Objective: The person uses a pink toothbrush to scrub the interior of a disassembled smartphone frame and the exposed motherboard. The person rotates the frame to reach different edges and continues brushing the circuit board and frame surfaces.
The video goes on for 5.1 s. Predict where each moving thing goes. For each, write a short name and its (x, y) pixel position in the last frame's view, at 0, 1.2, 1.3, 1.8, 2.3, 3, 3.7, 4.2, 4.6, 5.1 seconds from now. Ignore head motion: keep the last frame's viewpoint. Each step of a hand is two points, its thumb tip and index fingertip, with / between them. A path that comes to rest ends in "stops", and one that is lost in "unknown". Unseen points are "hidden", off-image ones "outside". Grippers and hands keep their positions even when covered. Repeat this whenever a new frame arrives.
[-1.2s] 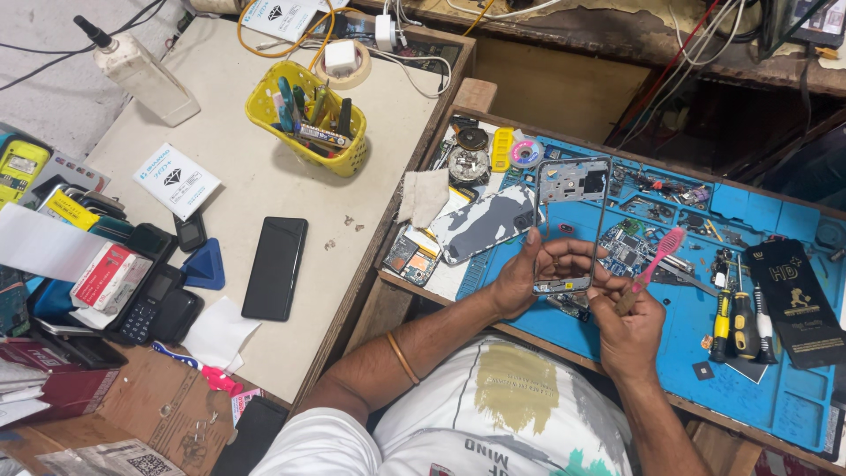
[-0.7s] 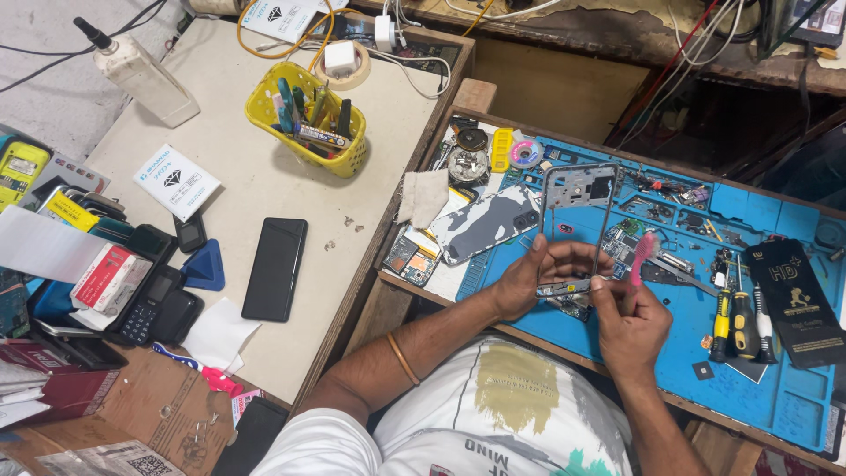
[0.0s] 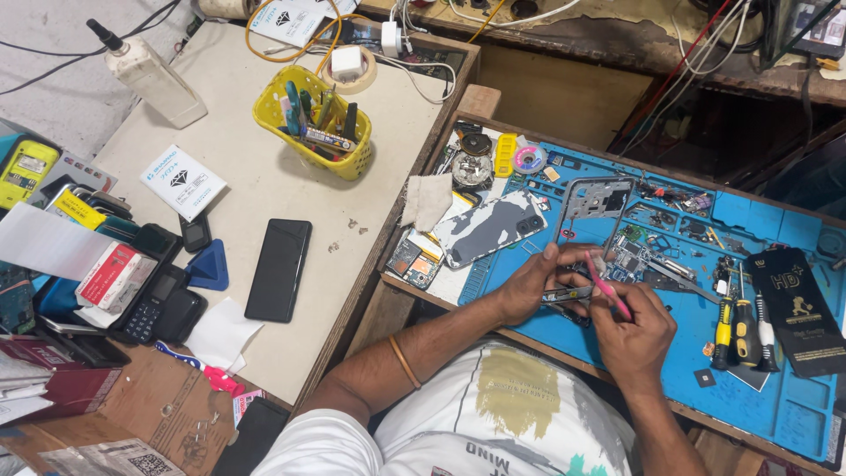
gray smartphone frame: (584, 239) (587, 233) (586, 236) (571, 225) (582, 234) (595, 251) (601, 261) (585, 248) (573, 232) (555, 243)
pink toothbrush: (607, 288) (589, 289) (583, 291) (683, 279) (642, 285) (660, 287) (673, 287) (659, 278) (634, 273) (656, 265)
left hand: (551, 243)/(604, 251) (551, 236)/(607, 257) (552, 235)/(608, 257) (527, 221)/(604, 249) (538, 233)/(603, 260) (552, 243)/(608, 279) (556, 255)/(611, 288) (547, 246)/(602, 275) (536, 247)/(594, 252) (575, 314)/(602, 247)
right hand: (598, 292)/(606, 286) (600, 292)/(608, 287) (600, 293)/(610, 289) (641, 282)/(633, 298) (604, 293)/(606, 285) (615, 289)/(620, 292) (623, 288)/(628, 283) (604, 292)/(616, 272) (587, 295)/(608, 269) (606, 287)/(600, 285)

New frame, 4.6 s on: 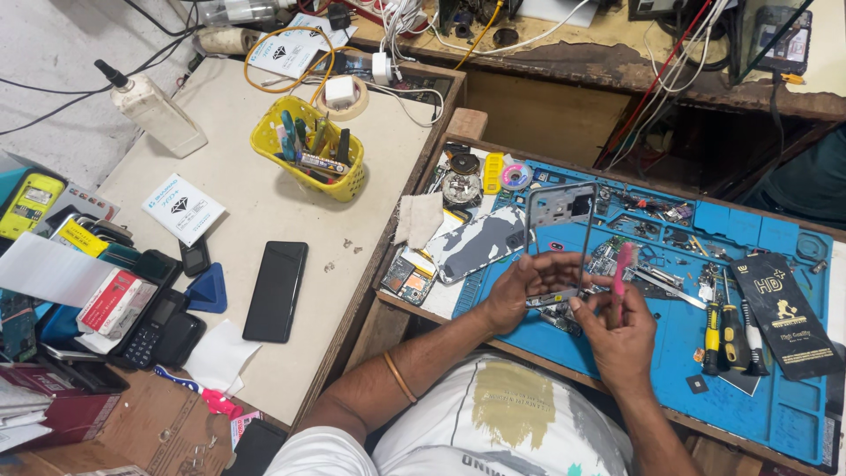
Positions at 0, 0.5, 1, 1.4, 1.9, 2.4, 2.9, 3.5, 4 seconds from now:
gray smartphone frame: (559, 245) (543, 256) (543, 274) (540, 282) (537, 287) (533, 284) (534, 288) (531, 282) (529, 282)
pink toothbrush: (620, 282) (641, 273) (657, 277) (657, 273) (655, 275) (651, 276) (647, 284) (645, 289) (652, 287)
left hand: (523, 260)/(581, 262) (564, 323)/(587, 258) (574, 357)/(594, 278) (580, 355)/(594, 278) (579, 355)/(594, 284) (580, 359)/(592, 283) stops
right hand: (577, 305)/(595, 279) (595, 297)/(590, 295) (602, 298)/(594, 295) (600, 301)/(597, 299) (601, 304)/(598, 300) (599, 305)/(596, 302) (604, 302)/(595, 299) (600, 305)/(594, 306) (599, 307)/(593, 304)

